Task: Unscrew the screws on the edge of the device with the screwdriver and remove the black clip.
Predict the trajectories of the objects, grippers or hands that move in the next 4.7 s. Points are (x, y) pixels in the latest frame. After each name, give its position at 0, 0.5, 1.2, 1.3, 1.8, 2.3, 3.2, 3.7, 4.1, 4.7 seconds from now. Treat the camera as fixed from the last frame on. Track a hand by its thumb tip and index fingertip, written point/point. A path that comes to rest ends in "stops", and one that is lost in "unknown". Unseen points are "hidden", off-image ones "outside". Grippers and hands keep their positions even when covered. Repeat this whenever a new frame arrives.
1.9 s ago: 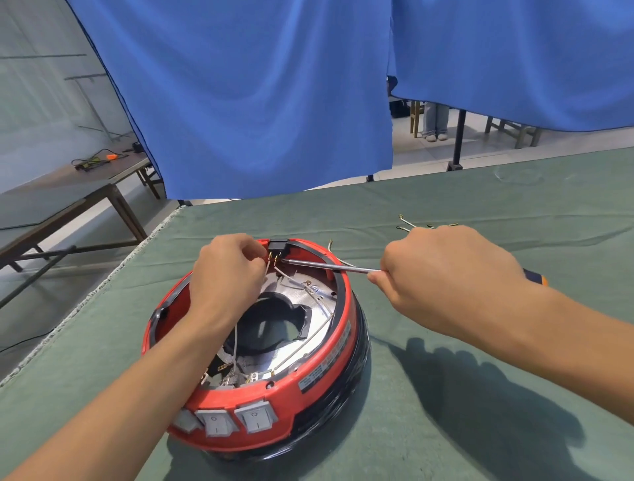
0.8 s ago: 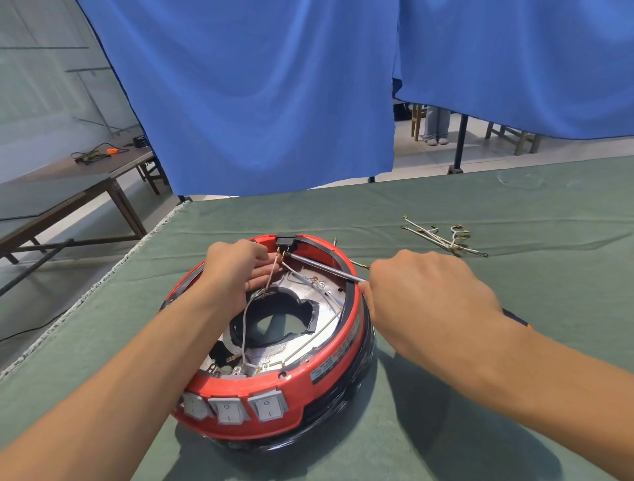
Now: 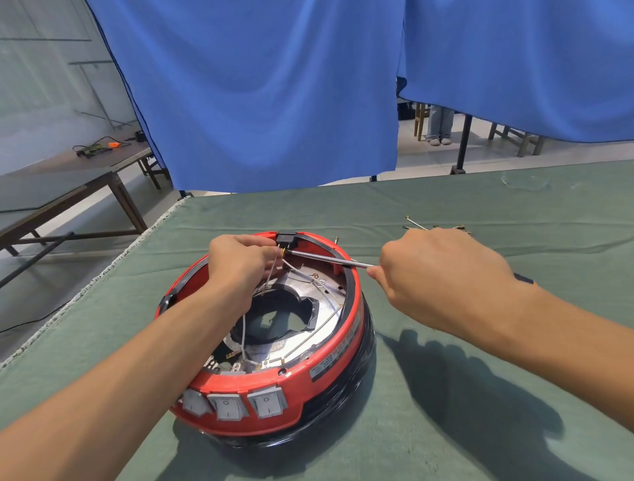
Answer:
screwdriver with black and orange handle: (369, 267) (369, 252) (359, 270) (360, 269) (369, 252) (366, 257) (355, 267) (351, 269) (358, 257) (360, 249)
round red and black appliance base: (267, 337) (266, 333) (262, 332) stops
white wire harness with brass terminals: (313, 281) (310, 276) (308, 278) (308, 278) (308, 275) (308, 274) (302, 274) stops
left hand: (277, 255)/(277, 249) (271, 253)/(273, 248) (254, 246)/(271, 223) (256, 246)/(276, 226) (253, 248)/(271, 223) (249, 243)/(272, 221) (266, 232)/(276, 223) (267, 231)/(277, 222) (268, 231)/(278, 222) (261, 229)/(279, 223)
right hand: (373, 261)/(410, 275) (363, 247)/(407, 250) (368, 268)/(387, 281) (369, 266)/(390, 281) (363, 248)/(408, 253) (360, 251)/(404, 256) (367, 268)/(382, 283) (362, 269)/(379, 281) (356, 251)/(396, 261) (356, 245)/(401, 252)

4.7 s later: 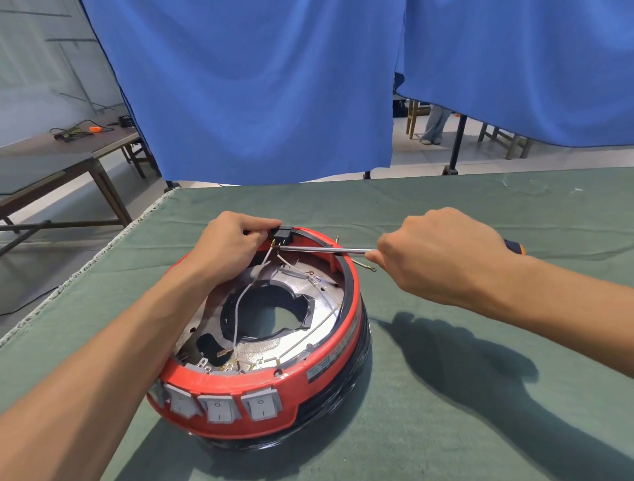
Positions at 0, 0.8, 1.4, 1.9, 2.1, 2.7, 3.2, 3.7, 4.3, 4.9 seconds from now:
screwdriver with black and orange handle: (369, 252) (366, 272) (372, 261) (379, 269) (370, 275) (363, 278) (363, 278) (357, 270) (363, 257) (370, 241)
left hand: (260, 227)/(278, 220) (262, 228)/(281, 220) (259, 227)/(280, 221) (267, 232)/(270, 237) (280, 251)/(276, 259) (269, 239)/(271, 244) (269, 242)/(274, 261) (268, 234)/(263, 255) (270, 232)/(270, 247) (271, 232)/(269, 249)
right hand: (365, 248)/(414, 256) (375, 273)/(400, 291) (363, 255)/(408, 267) (380, 266)/(418, 282) (378, 272)/(410, 289) (372, 282)/(391, 299) (383, 290)/(380, 297) (374, 279)/(373, 286) (373, 253)/(397, 270) (367, 237)/(409, 250)

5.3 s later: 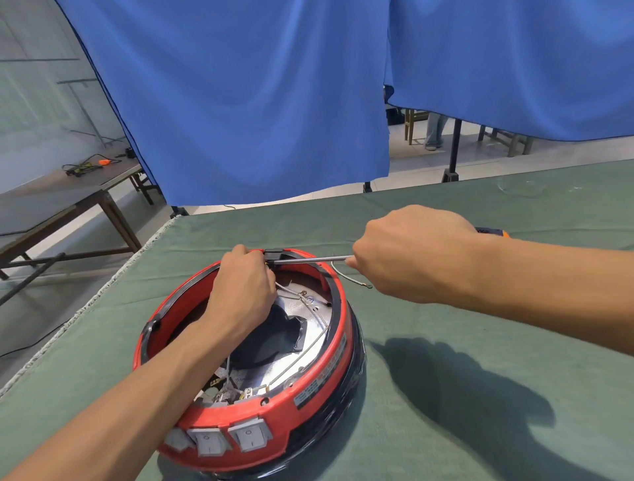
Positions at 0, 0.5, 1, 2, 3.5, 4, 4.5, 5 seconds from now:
screwdriver with black and orange handle: (351, 259) (358, 250) (347, 252) (349, 239) (358, 276) (351, 284) (347, 283) (344, 278)
white wire harness with brass terminals: (301, 297) (301, 295) (297, 294) (289, 291) (302, 297) stops
left hand: (262, 258)/(261, 274) (262, 257)/(261, 273) (259, 258)/(259, 273) (282, 231)/(294, 248) (261, 269)/(267, 288) (260, 265)/(256, 287) (260, 263)/(256, 287) (258, 261)/(259, 279)
right hand: (359, 248)/(389, 260) (351, 246)/(394, 253) (350, 243)/(383, 252) (310, 255)/(336, 267) (351, 263)/(402, 288) (364, 275)/(387, 289) (360, 278)/(384, 293) (358, 274)/(382, 288)

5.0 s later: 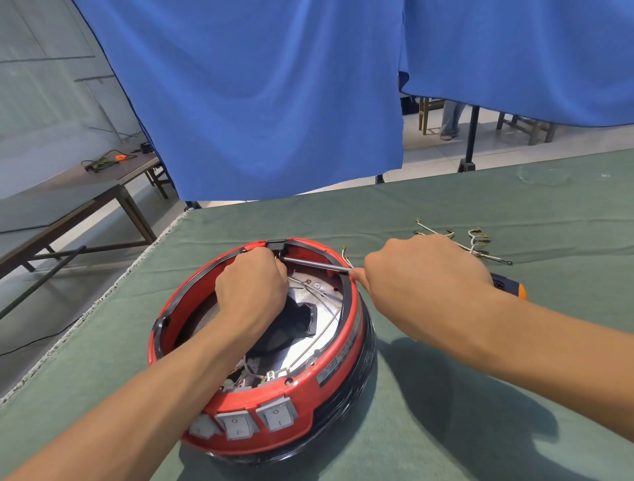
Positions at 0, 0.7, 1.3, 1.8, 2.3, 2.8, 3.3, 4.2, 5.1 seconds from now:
screwdriver with black and orange handle: (354, 271) (357, 263) (395, 250) (327, 240) (320, 238) (298, 247) (428, 152) (431, 226) (321, 235)
round red and black appliance base: (263, 349) (262, 348) (262, 349) (262, 349) (262, 349) (262, 349) (262, 349) (266, 336) (274, 352)
white wire harness with brass terminals: (309, 286) (311, 287) (322, 271) (319, 279) (311, 280) (288, 294) (394, 201) (408, 232) (439, 255)
black plastic socket clip: (275, 247) (275, 247) (275, 247) (275, 247) (275, 247) (275, 247) hidden hidden (291, 252)
left hand: (267, 253)/(268, 272) (271, 261)/(274, 271) (272, 227)/(277, 249) (252, 207)/(263, 235) (236, 211)/(255, 235) (196, 228)/(217, 233) (333, 214)/(303, 185) (317, 229)/(326, 231) (289, 251)/(287, 239)
right hand: (368, 266)/(393, 281) (368, 254)/(397, 269) (365, 252)/(421, 266) (299, 251)/(328, 271) (288, 256)/(307, 270) (259, 262)/(279, 281) (377, 167)/(396, 190) (409, 231)/(432, 250) (289, 235)/(327, 252)

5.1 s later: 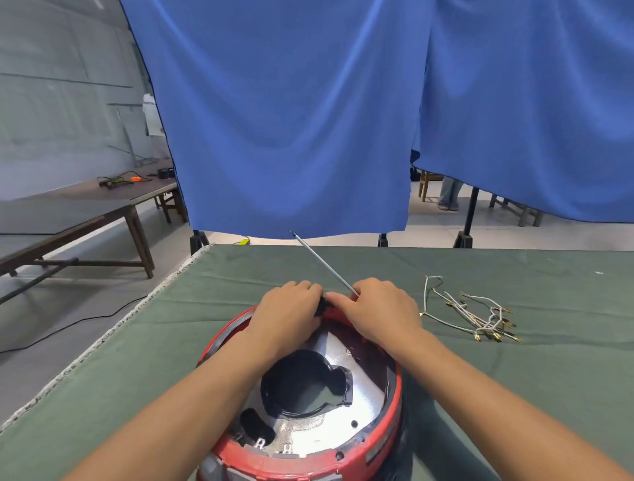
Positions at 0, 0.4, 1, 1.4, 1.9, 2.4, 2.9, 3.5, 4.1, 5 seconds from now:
screwdriver with black and orange handle: (354, 292) (353, 291) (347, 287) (347, 285) (347, 287) (348, 285) (347, 287) (347, 285) (370, 286) (445, 328)
black plastic socket clip: (322, 303) (327, 302) (326, 302) hidden hidden hidden (323, 305) (318, 286) (338, 294) (415, 337)
left hand: (320, 301)/(318, 289) (315, 296)/(313, 289) (316, 301)/(313, 296) (289, 338)/(295, 324) (308, 321)/(310, 303) (305, 305)/(307, 298) (323, 310)/(316, 294) (312, 286)/(308, 285) (350, 292)/(330, 289) (358, 310)/(358, 300)
right hand: (325, 287)/(356, 308) (328, 286)/(356, 307) (345, 280)/(356, 298) (347, 280)/(357, 296) (347, 280)/(356, 299) (351, 281)/(360, 298) (350, 281)/(357, 298) (352, 282)/(359, 299) (348, 279)/(367, 304) (418, 339)/(430, 353)

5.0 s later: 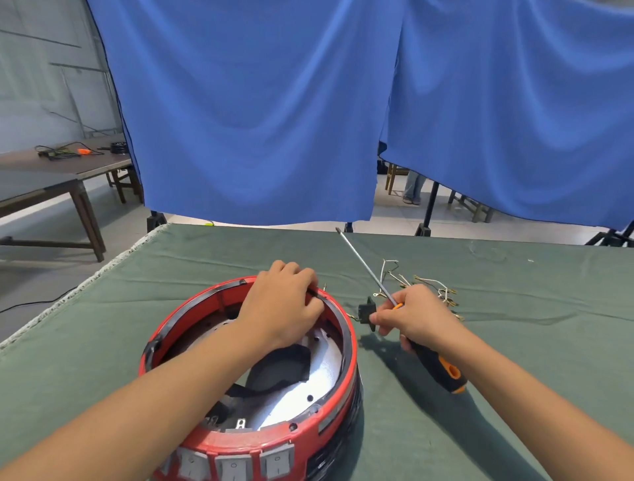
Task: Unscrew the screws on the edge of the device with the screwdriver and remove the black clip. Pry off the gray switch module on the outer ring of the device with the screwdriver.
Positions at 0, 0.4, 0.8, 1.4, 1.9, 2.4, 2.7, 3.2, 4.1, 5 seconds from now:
screwdriver with black and orange handle: (396, 305) (397, 304) (392, 304) (404, 317) (430, 316) (430, 361) (426, 364) (425, 363) (408, 334) (398, 320)
round red and black appliance base: (254, 385) (252, 384) (249, 356) (262, 344) (297, 300) (293, 302) (296, 302) (300, 307) (300, 307) (303, 311)
black plastic socket clip: (368, 313) (380, 325) stops
left hand: (317, 288)/(317, 279) (308, 286)/(312, 282) (296, 273)/(295, 243) (349, 329)/(320, 350) (320, 324)/(301, 303) (313, 331)/(301, 312) (315, 332)/(307, 313) (340, 335)/(313, 313) (341, 329)/(312, 316) (331, 338)/(307, 321)
right hand: (371, 316)/(382, 328) (373, 297)/(382, 322) (382, 313)/(373, 320) (385, 319)/(388, 322) (418, 316)/(423, 322) (431, 365)/(429, 369) (427, 368)/(427, 370) (420, 362)/(429, 371) (403, 335)/(439, 341) (387, 318)/(417, 316)

